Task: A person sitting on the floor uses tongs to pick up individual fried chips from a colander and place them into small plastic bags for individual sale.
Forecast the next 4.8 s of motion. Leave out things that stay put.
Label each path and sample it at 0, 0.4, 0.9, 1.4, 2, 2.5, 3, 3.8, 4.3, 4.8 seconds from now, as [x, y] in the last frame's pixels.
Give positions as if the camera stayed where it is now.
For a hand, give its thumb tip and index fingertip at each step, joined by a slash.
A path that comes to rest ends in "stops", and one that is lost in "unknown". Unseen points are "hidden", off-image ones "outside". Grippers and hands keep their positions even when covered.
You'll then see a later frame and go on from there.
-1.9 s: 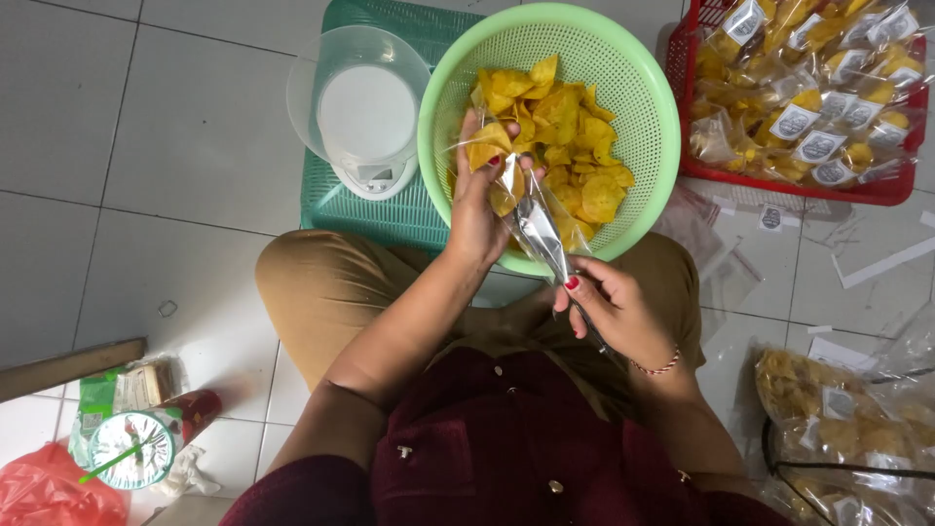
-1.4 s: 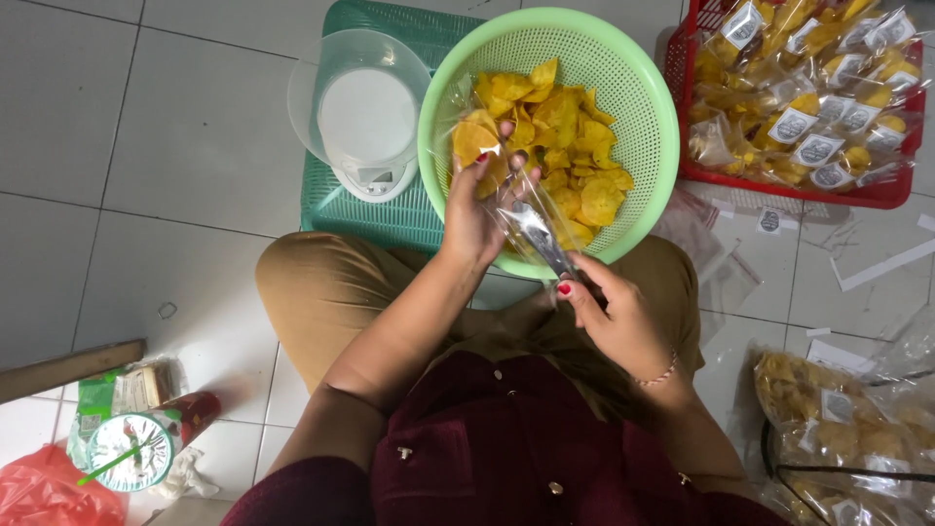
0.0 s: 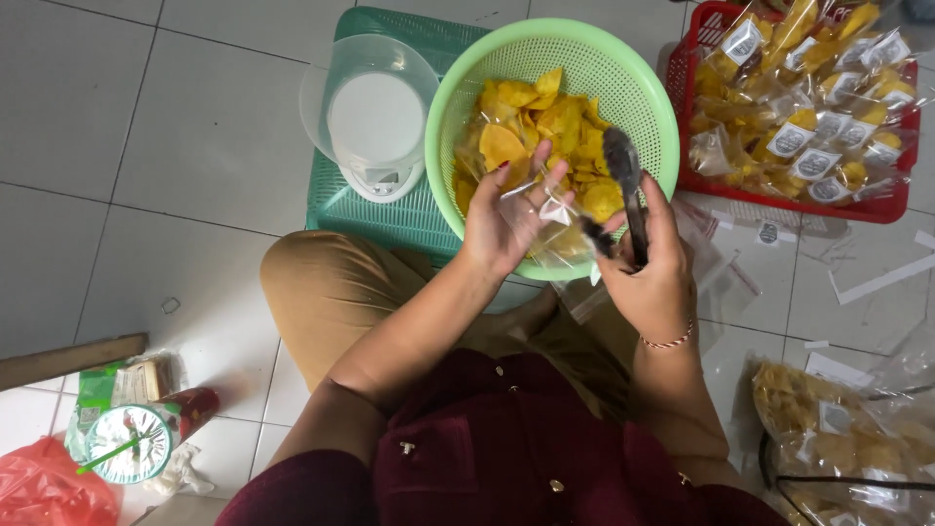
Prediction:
metal tongs: [621, 212] [627, 221] [611, 234] [621, 220] [616, 193] [590, 287] [614, 203] [573, 212] [576, 225] [598, 213]
clear plastic bag with chips: [533, 190] [568, 198] [557, 196] [548, 179] [513, 203] [479, 190] [421, 226] [382, 263] [400, 248] [402, 242]
left hand: [504, 167]/[527, 159] [539, 179]/[569, 186] [539, 176]/[546, 183] [517, 153]/[557, 157] [435, 135]/[418, 112] [403, 139]/[369, 114] [318, 164]/[322, 147] [283, 200]/[303, 181] [309, 179]/[329, 162] [307, 175]/[330, 158]
right hand: [603, 242]/[651, 174] [617, 224]/[639, 177] [611, 229]/[621, 180] [609, 223]/[632, 175] [586, 237]/[622, 165] [562, 260]/[587, 220] [606, 250]/[640, 185] [584, 231]/[586, 217] [594, 250]/[591, 230] [599, 249]/[621, 214]

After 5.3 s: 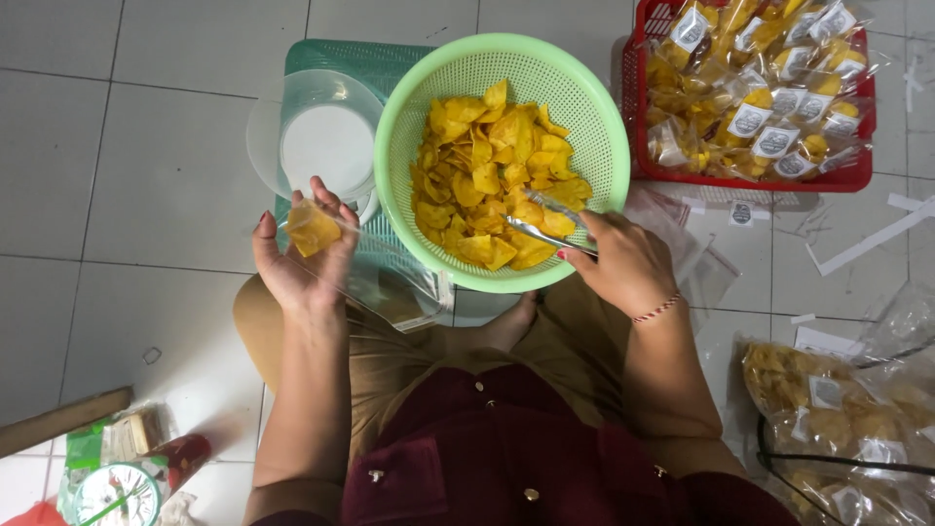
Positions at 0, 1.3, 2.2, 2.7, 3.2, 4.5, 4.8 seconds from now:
metal tongs: [554, 228] [556, 211] [571, 219] [578, 218] [610, 232] [545, 257] [537, 253]
clear plastic bag with chips: [365, 263] [367, 264] [367, 259] [379, 246] [415, 196] [462, 214] [463, 212]
yellow fried chip: hidden hidden hidden hidden [540, 187] [476, 228] [472, 219]
left hand: [267, 217]/[292, 196] [269, 220]/[293, 204] [269, 212]/[291, 197] [277, 199]/[294, 182] [305, 160]/[297, 137] [422, 192]/[387, 123] [435, 192]/[379, 132]
right hand: [569, 253]/[584, 218] [570, 230]/[572, 219] [585, 238]/[589, 224] [585, 241]/[592, 225] [618, 256]/[616, 238] [562, 282]/[561, 257] [551, 276]/[560, 255]

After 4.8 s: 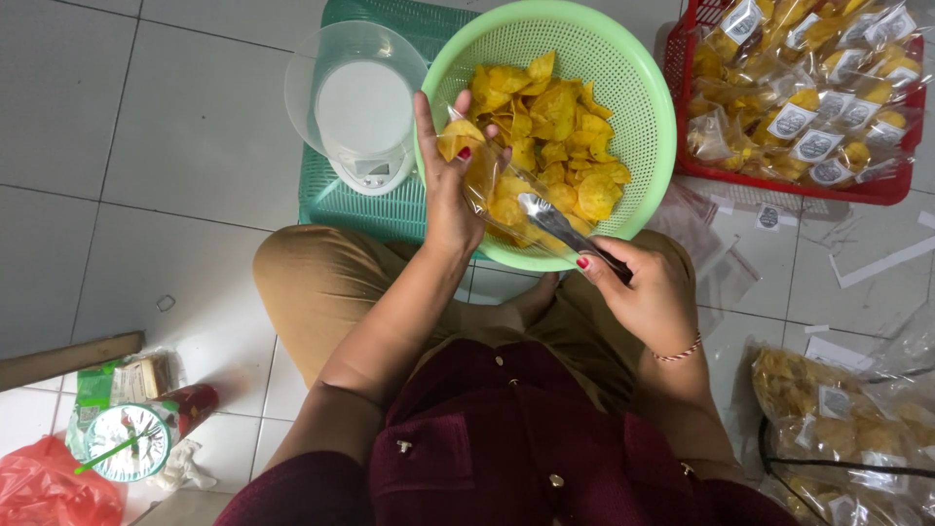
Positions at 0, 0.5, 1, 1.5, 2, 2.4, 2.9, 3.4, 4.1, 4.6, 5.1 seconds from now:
metal tongs: [573, 237] [564, 242] [544, 232] [550, 236] [544, 231] [538, 230] [628, 207] [579, 211] [580, 246] [541, 261] [576, 217]
clear plastic bag with chips: [500, 187] [500, 196] [489, 189] [487, 189] [477, 184] [483, 187] [436, 180] [472, 208] [438, 194] stops
yellow fried chip: [508, 196] [507, 200] [478, 175] hidden hidden hidden hidden hidden hidden hidden hidden
left hand: [474, 163]/[421, 93] [470, 156]/[431, 104] [473, 155]/[456, 120] [471, 174]/[441, 124] [450, 163]/[452, 136] [474, 176]/[490, 153] [392, 151]/[412, 123] [383, 165]/[421, 132] [342, 161]/[351, 131] [339, 162]/[344, 133] [336, 160]/[342, 129]
right hand: [585, 262]/[596, 241] [578, 268]/[577, 254] [553, 257]/[554, 242] [556, 262]/[561, 246] [550, 258]/[554, 240] [542, 253]/[553, 235] [643, 245]/[613, 233] [547, 243]/[556, 210] [533, 276]/[554, 237] [507, 267]/[528, 236] [557, 249]/[567, 234]

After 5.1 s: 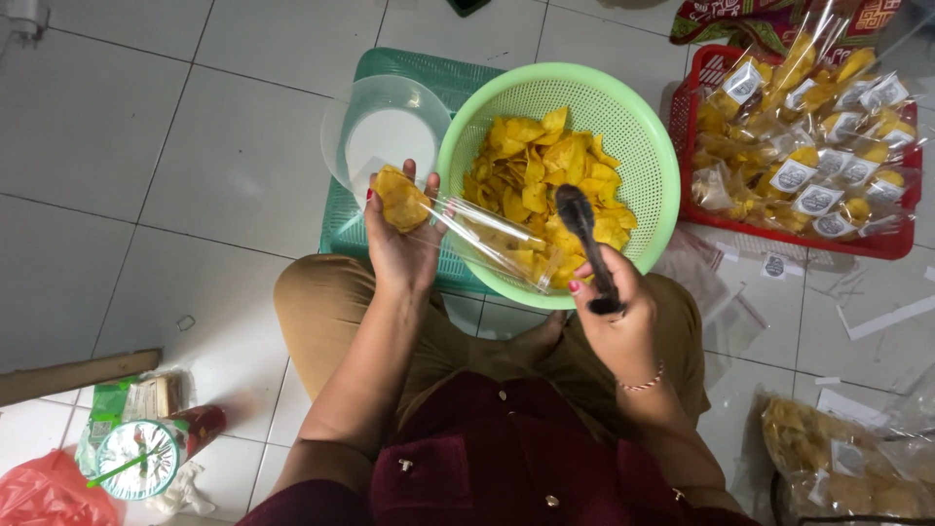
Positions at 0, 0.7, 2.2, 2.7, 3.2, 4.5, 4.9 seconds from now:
metal tongs: [589, 248] [597, 253] [605, 217] [581, 213] [586, 239] [620, 282] [564, 276]
clear plastic bag with chips: [456, 226] [441, 237] [438, 239] [429, 232] [419, 235] [441, 210] [483, 220]
yellow fried chip: hidden hidden hidden hidden hidden [556, 250] [508, 244]
left hand: [369, 191]/[374, 165] [346, 202]/[356, 176] [346, 199]/[363, 179] [339, 199]/[361, 178] [333, 203]/[357, 181] [366, 189]/[365, 164] [426, 189]/[412, 161]
right hand: [571, 277]/[580, 263] [601, 294]/[629, 222] [606, 249]/[623, 226] [583, 239]/[590, 215] [598, 258]/[608, 237] [631, 314]/[630, 266] [581, 301]/[582, 273]

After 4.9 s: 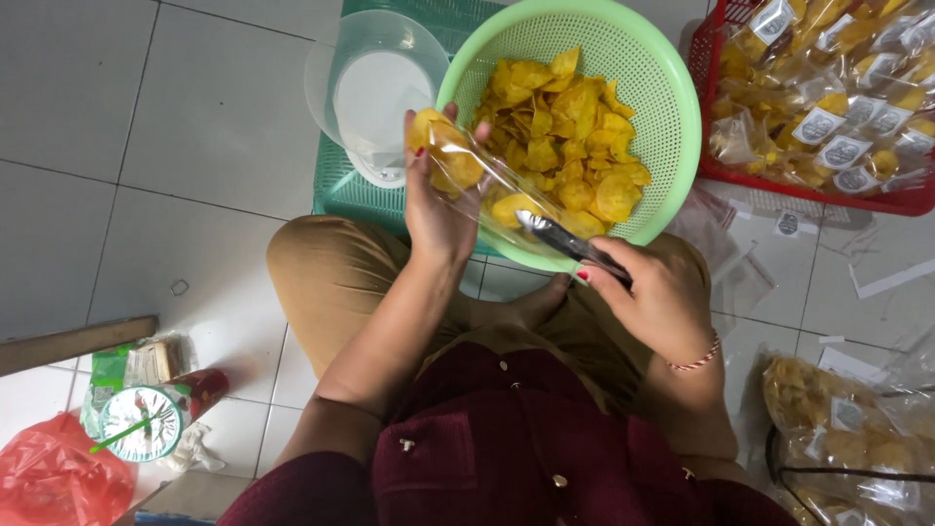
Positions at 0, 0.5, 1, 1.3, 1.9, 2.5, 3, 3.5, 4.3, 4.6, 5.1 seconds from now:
metal tongs: [573, 247] [553, 241] [549, 237] [547, 237] [569, 232] [642, 205] [682, 208] [676, 209] [623, 176] [590, 186] [580, 186]
clear plastic bag with chips: [485, 183] [494, 188] [488, 186] [491, 187] [440, 162] [559, 181] [563, 175] [551, 186] [411, 189] [387, 204] [387, 206]
yellow fried chip: [513, 210] [494, 195] [492, 184] hidden hidden hidden hidden hidden hidden hidden hidden
left hand: [423, 148]/[407, 114] [457, 166]/[443, 124] [474, 179]/[478, 145] [485, 178]/[498, 152] [416, 142]/[432, 113] [517, 171]/[547, 169] [549, 177]/[556, 169] [502, 145]/[509, 124] [318, 158]/[337, 123] [294, 178]/[312, 150] [298, 177]/[316, 152]
right hand: [589, 274]/[592, 244] [554, 269]/[560, 249] [551, 270]/[560, 242] [553, 264]/[555, 248] [587, 271]/[586, 248] [617, 219]/[634, 208] [641, 234]/[661, 208] [638, 232]/[668, 204] [629, 209]/[657, 166] [610, 198]/[615, 202] [598, 191]/[612, 202]

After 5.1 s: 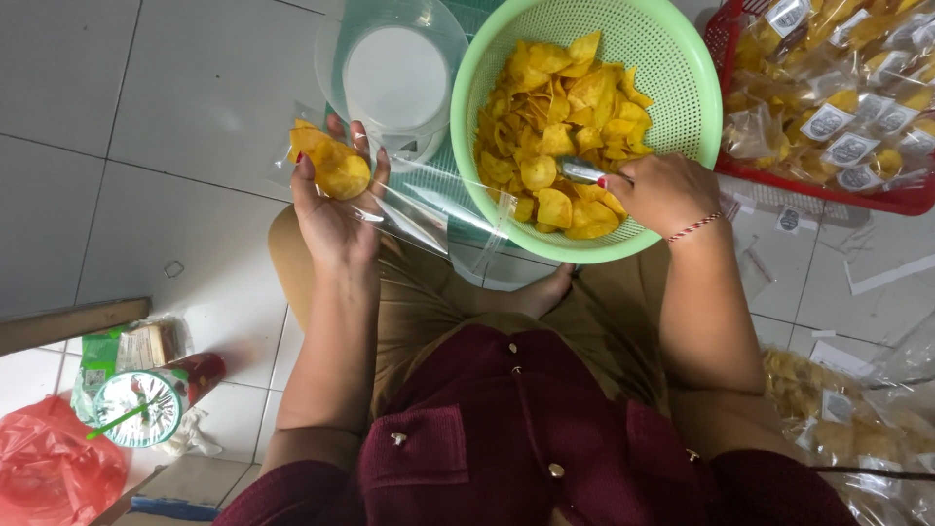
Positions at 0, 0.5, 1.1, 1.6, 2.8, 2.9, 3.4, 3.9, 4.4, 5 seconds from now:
metal tongs: [592, 174] [601, 170] [598, 177] [598, 176] [581, 179] [583, 181] [576, 171] [621, 165] [617, 190] [594, 193]
right hand: [611, 179]/[624, 191] [624, 182]/[631, 188] [619, 185]/[629, 191] [619, 183]/[631, 190] [598, 184]/[618, 191] [600, 187]/[621, 202] [600, 184]/[603, 184] [631, 188]/[644, 169] [639, 200]/[649, 209] [617, 193]/[633, 230]

